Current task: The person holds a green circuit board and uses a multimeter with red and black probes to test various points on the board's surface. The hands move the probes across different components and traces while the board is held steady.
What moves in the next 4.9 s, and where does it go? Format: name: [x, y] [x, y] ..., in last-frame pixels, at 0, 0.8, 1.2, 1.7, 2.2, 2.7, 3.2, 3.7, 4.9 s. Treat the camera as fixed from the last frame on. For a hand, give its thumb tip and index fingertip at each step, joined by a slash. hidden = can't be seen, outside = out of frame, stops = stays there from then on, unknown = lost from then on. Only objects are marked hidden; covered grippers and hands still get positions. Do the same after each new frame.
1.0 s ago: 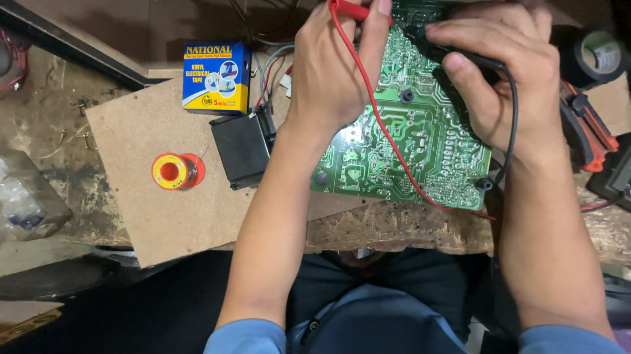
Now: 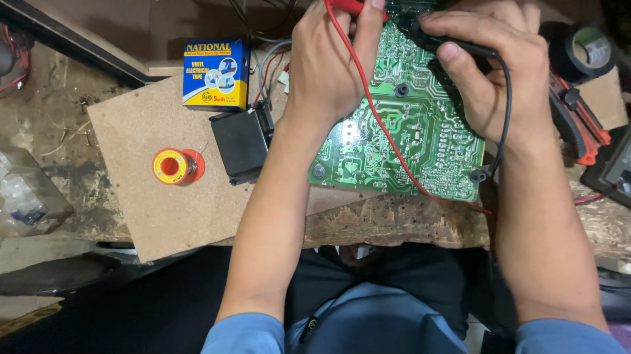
red multimeter probe: [353, 7] [353, 7] [353, 7] [354, 6] [355, 8] [336, 1] [341, 3] stops
left hand: [371, 0]/[372, 23] outside/[376, 10] outside/[372, 15] outside/[372, 12] outside/[375, 15] outside/[354, 3] outside/[355, 9] outside/[361, 5] outside/[359, 7]

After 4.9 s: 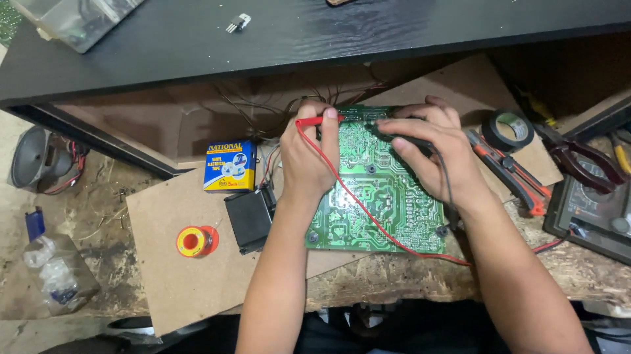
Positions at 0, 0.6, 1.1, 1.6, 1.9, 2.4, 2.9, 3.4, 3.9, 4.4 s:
green circuit board: [373, 177] [372, 178] [372, 178] [380, 190] [386, 193] [389, 193] [398, 201] [390, 200] stops
red multimeter probe: [318, 120] [318, 120] [309, 116] [301, 115] [306, 118] [314, 122] [323, 126] [319, 122] [326, 135] [326, 137]
black multimeter probe: [402, 139] [405, 134] [432, 116] [459, 105] [476, 113] [476, 110] [467, 98] [468, 109] [421, 153] [415, 160]
left hand: [329, 113]/[332, 119] [328, 110]/[335, 119] [319, 108]/[326, 107] [312, 104]/[315, 95] [318, 107]/[324, 98] [326, 109]/[333, 100] [334, 113]/[340, 106] [328, 113]/[336, 111] [336, 120]/[343, 141] [344, 132]/[352, 133]
right hand: [394, 141]/[382, 127] [396, 136]/[383, 124] [429, 118]/[416, 100] [466, 99]/[450, 91] [481, 100]/[464, 101] [477, 96]/[459, 103] [472, 86]/[453, 89] [453, 107]/[447, 99] [402, 154]/[395, 150] [397, 165]/[390, 161]

